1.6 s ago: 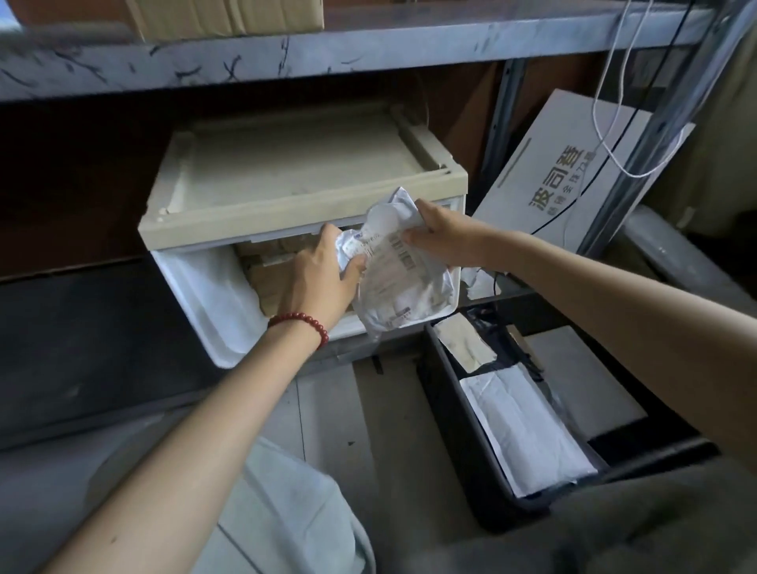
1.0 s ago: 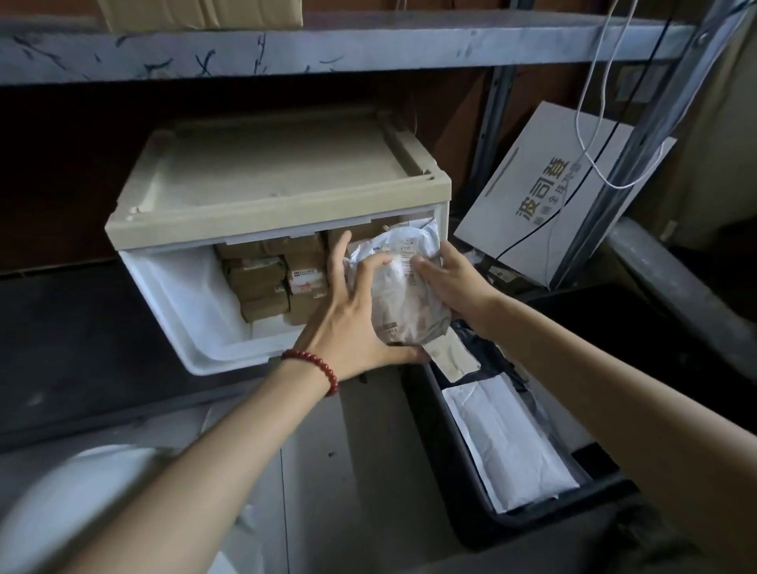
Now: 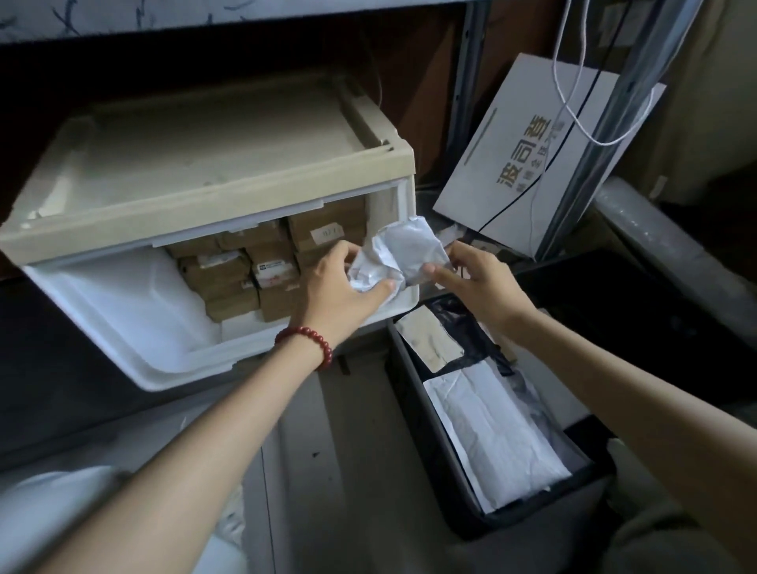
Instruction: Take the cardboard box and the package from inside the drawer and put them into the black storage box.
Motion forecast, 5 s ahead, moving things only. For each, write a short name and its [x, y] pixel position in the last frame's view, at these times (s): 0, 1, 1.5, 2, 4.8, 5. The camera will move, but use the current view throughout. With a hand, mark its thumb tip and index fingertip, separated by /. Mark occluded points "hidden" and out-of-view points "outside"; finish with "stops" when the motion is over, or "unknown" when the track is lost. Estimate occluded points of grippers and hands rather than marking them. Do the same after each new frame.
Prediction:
silver-gray plastic mailer package: [397, 257] [572, 385] [555, 409] [555, 432] stops
worn, creased cardboard box: [266, 240] hidden hidden hidden [239, 234] [239, 240]
left hand: [397, 281]/[370, 265] [548, 370]/[530, 355] [537, 370]/[529, 361] [528, 335]/[525, 319] [249, 253]/[204, 230] [257, 262]/[207, 228]
right hand: [422, 263]/[442, 280] [588, 388]/[590, 388] [552, 416]/[546, 412] [545, 380]/[548, 364] [263, 259]/[280, 217] [270, 268]/[283, 224]

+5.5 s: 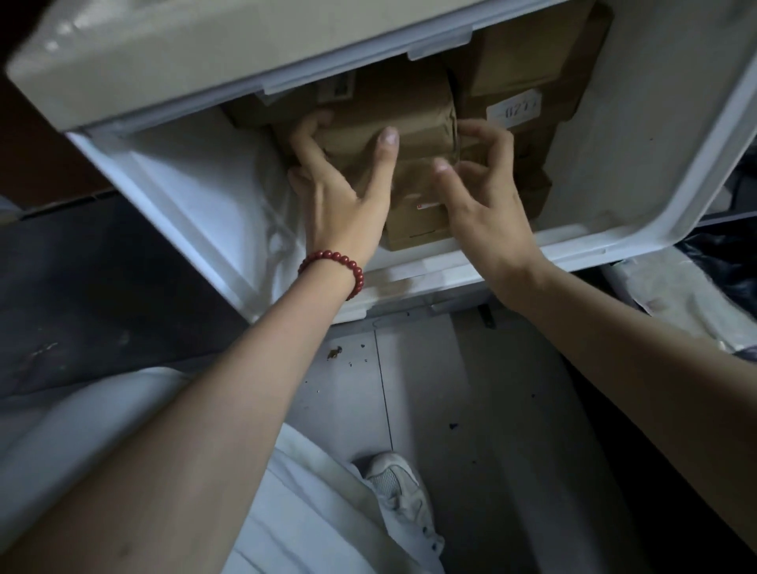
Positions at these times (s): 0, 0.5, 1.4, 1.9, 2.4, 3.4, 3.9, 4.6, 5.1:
worn, creased cardboard box: [384, 124] [411, 126] [411, 153] [409, 198] [502, 254] outside [754, 299] [711, 287] [691, 311]
left hand: [390, 130]/[330, 111] [392, 99]/[315, 138] [404, 150]/[351, 154] [394, 218]/[350, 194] [454, 274]/[415, 234] [682, 323]/[610, 249] [641, 278]/[607, 285] [634, 288]/[585, 264] [613, 297]/[609, 310]
right hand: [431, 166]/[452, 133] [459, 132]/[513, 122] [415, 147]/[472, 73] [436, 202]/[477, 133] [519, 262]/[547, 199] outside/[737, 266] outside/[705, 278] outside outside/[746, 293]

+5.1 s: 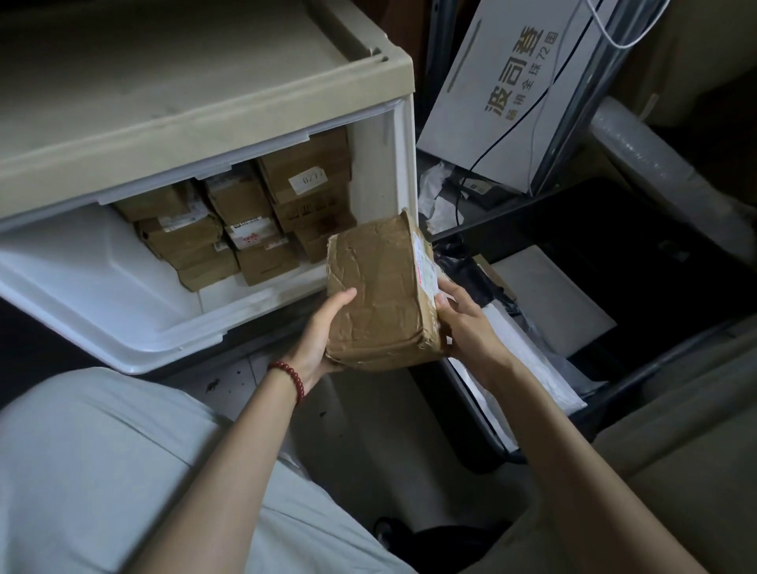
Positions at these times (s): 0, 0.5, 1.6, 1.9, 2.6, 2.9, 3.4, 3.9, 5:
worn, creased cardboard box: [383, 291] [458, 280] [623, 226] [611, 273] [560, 343] [557, 346] [554, 346] [554, 351] hidden
left hand: [356, 291]/[369, 299] [441, 291]/[402, 255] [594, 225]/[549, 201] [594, 256]/[552, 244] [563, 344]/[551, 289] [548, 348]/[546, 296] [548, 340]/[537, 295] [512, 296]/[501, 269] [222, 259]/[191, 222]
right hand: [438, 294]/[427, 277] [507, 283]/[483, 280] [654, 227]/[648, 230] [628, 268]/[631, 273] [565, 334]/[573, 331] [549, 357]/[569, 321] [549, 350]/[565, 316] [534, 305]/[552, 284] [275, 249]/[299, 203]

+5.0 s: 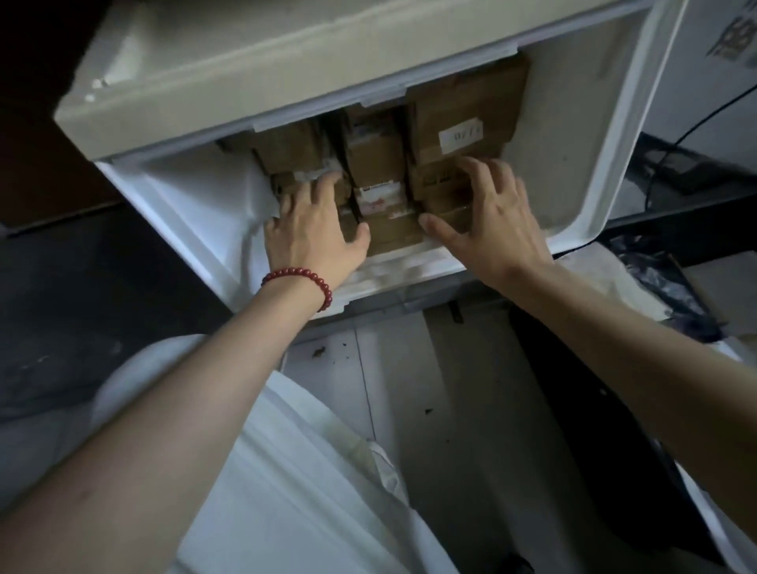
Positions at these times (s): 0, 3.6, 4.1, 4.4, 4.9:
cardboard box with 0342 sticker and handwritten label: hidden hidden [354, 239] [408, 246] [594, 277]
right hand: [424, 212]/[459, 157] [384, 206]/[383, 156] [399, 247]/[434, 167] [452, 275]/[497, 205] [665, 314]/[733, 250]

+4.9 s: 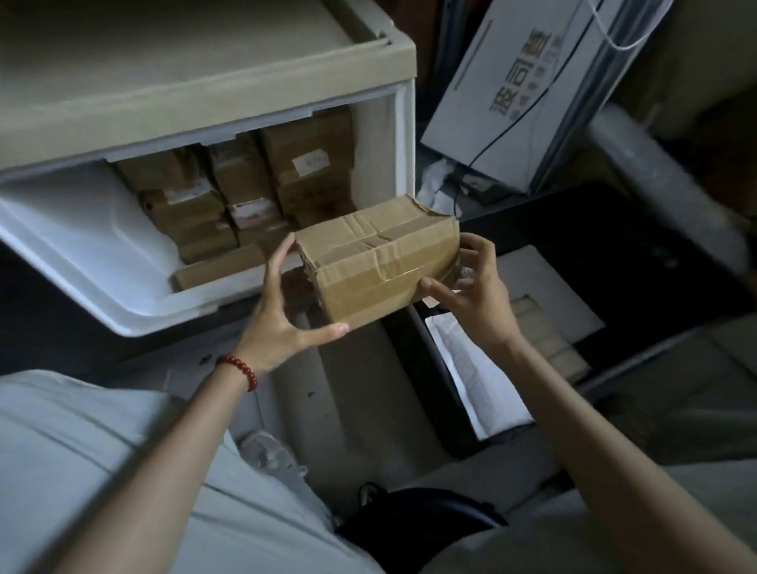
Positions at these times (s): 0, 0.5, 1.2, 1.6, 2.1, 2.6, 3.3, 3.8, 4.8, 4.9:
cardboard box with 0342 sticker and handwritten label: [378, 260] [441, 292] [440, 292] [449, 289] [450, 280] [450, 280] [526, 242] [557, 253] [518, 271] [519, 266]
left hand: [350, 328]/[297, 233] [400, 349]/[373, 257] [396, 275]/[391, 262] [406, 285]/[379, 247] [438, 331]/[403, 227] [426, 282]/[403, 224] [513, 213]/[504, 195] [549, 216]/[549, 190] [513, 262]/[508, 243] [511, 257]/[506, 237]
right hand: [422, 281]/[454, 239] [483, 302]/[508, 271] [502, 274]/[502, 256] [509, 281]/[518, 266] [515, 284]/[523, 267] [501, 285]/[514, 261] [543, 284]/[602, 244] [589, 263]/[616, 262] [539, 288]/[567, 266] [538, 278]/[563, 256]

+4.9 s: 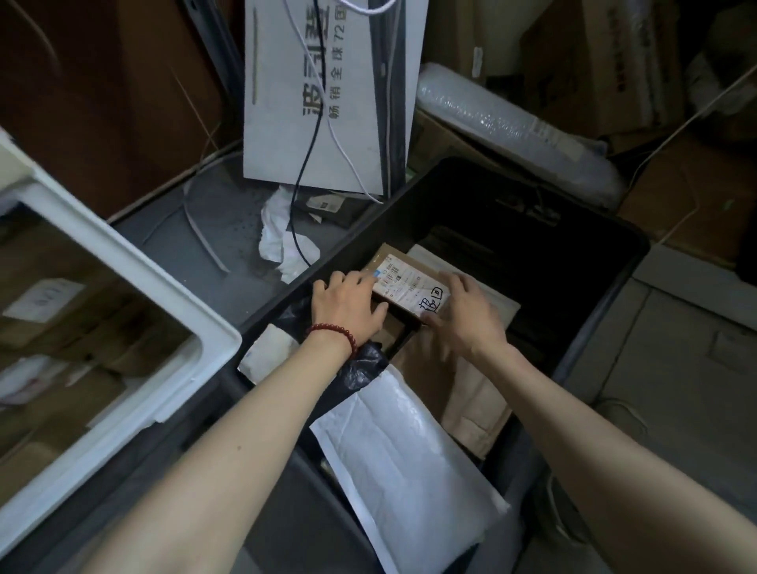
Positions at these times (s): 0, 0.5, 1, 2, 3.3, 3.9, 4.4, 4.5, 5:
small flat cardboard box with barcode label: [3, 480] [3, 480] [3, 480] [43, 460] [105, 402] [105, 420] [105, 401] [109, 402] [178, 374]
left hand: [385, 296]/[372, 270] [271, 372]/[253, 341] outside outside [27, 511]/outside outside [21, 527]/outside [41, 532]/outside [101, 459]/outside
right hand: [424, 310]/[442, 269] [276, 359]/[283, 306] [48, 482]/[60, 407] [7, 478]/[19, 429] [123, 440]/[88, 357] [88, 479]/[112, 372] [87, 428]/[138, 346] [92, 419]/[137, 349] [172, 370]/[216, 316]

